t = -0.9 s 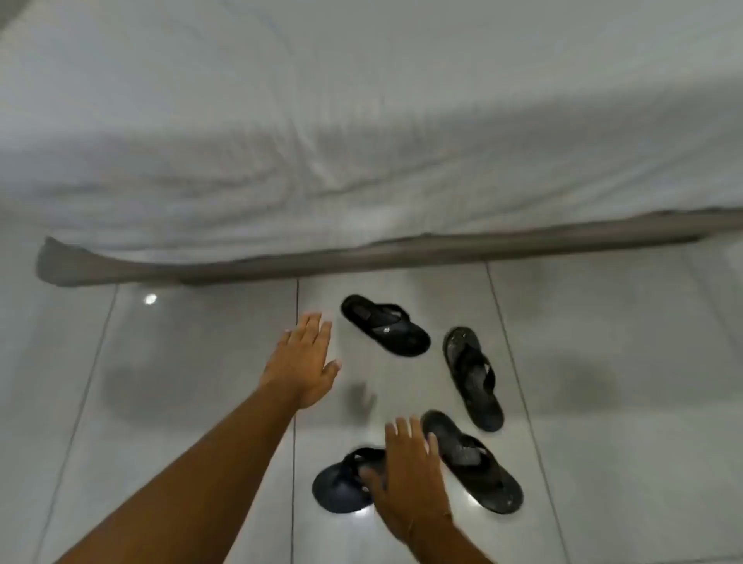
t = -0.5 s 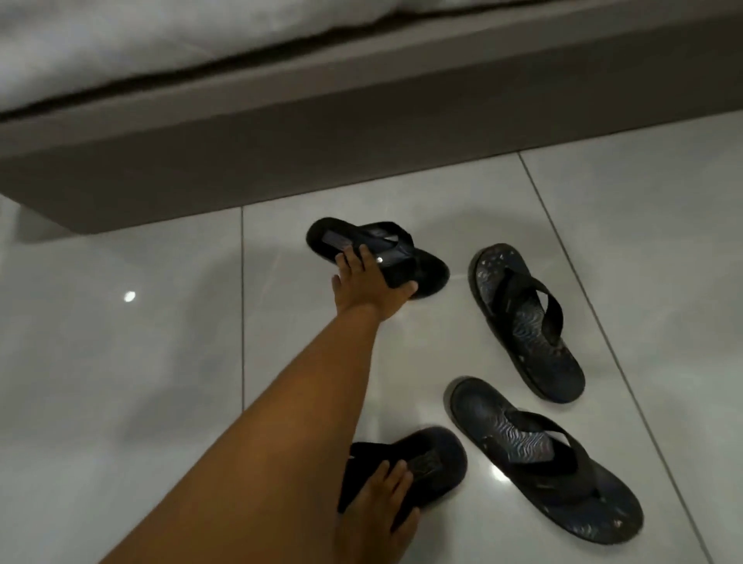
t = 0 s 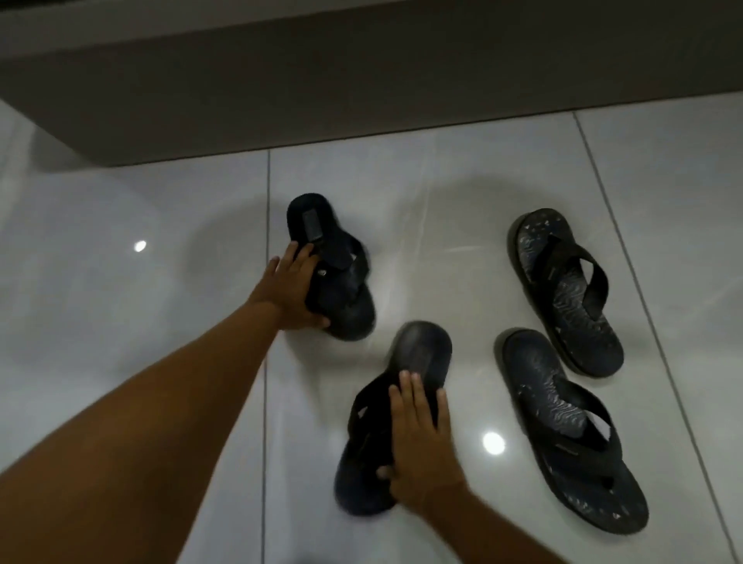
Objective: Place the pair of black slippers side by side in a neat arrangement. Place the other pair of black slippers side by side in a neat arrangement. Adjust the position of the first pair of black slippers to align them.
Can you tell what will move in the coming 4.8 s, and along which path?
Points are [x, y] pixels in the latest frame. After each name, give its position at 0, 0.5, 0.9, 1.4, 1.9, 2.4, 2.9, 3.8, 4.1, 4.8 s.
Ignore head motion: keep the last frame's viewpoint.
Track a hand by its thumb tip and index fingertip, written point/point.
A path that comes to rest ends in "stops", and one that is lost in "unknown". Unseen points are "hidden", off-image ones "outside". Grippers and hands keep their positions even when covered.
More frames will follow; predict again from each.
plain black flip-flop with metal stud: [332, 267] [287, 390] [279, 387] [279, 387] [279, 387] [279, 387] [279, 387] [279, 387] [279, 387] [179, 449]
plain black flip-flop with metal stud: [392, 416] [357, 391] [357, 388] [357, 388] [357, 388] [357, 388] [357, 388] [357, 388] [357, 388] [249, 426]
black flip-flop with worn patterned sole: [571, 430] [571, 430] [571, 430] [551, 422] [543, 368] [633, 401] outside [724, 408] stops
black flip-flop with worn patterned sole: [567, 292] [567, 292] [567, 292] [624, 294] [666, 352] [694, 405] outside outside stops
left hand: [330, 322]/[321, 250] [261, 458]/[283, 369] [432, 463]/[424, 371] [558, 482]/[543, 389] [549, 421]/[537, 336] [645, 459]/[630, 365] outside/[740, 376] [722, 463]/[681, 359] [324, 440]/[328, 347] [158, 523]/[172, 424]
right hand: [379, 462]/[399, 378] [357, 435]/[342, 359] [539, 367]/[519, 295] [694, 327]/[683, 293] [697, 406]/[669, 351] [741, 470]/[704, 394] outside outside [448, 431]/[450, 351] [259, 485]/[248, 409]

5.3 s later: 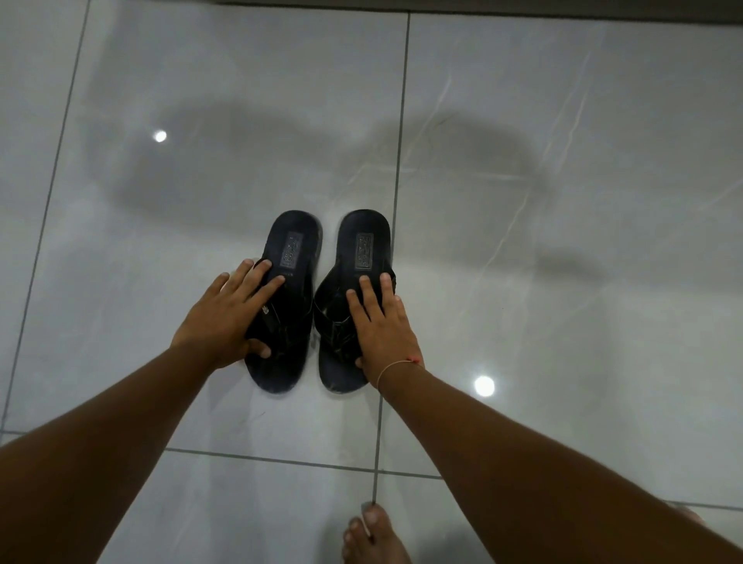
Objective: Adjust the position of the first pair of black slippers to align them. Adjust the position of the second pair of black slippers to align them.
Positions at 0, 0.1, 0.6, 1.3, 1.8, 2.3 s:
plain black flip-flop with metal stud: [354, 300] [354, 297] [376, 292] hidden hidden hidden
left hand: [268, 356]/[277, 274] [270, 354]/[276, 272] [388, 350]/[363, 262] outside outside outside
right hand: [356, 354]/[353, 284] [356, 351]/[353, 282] [523, 378]/[528, 306] outside outside outside

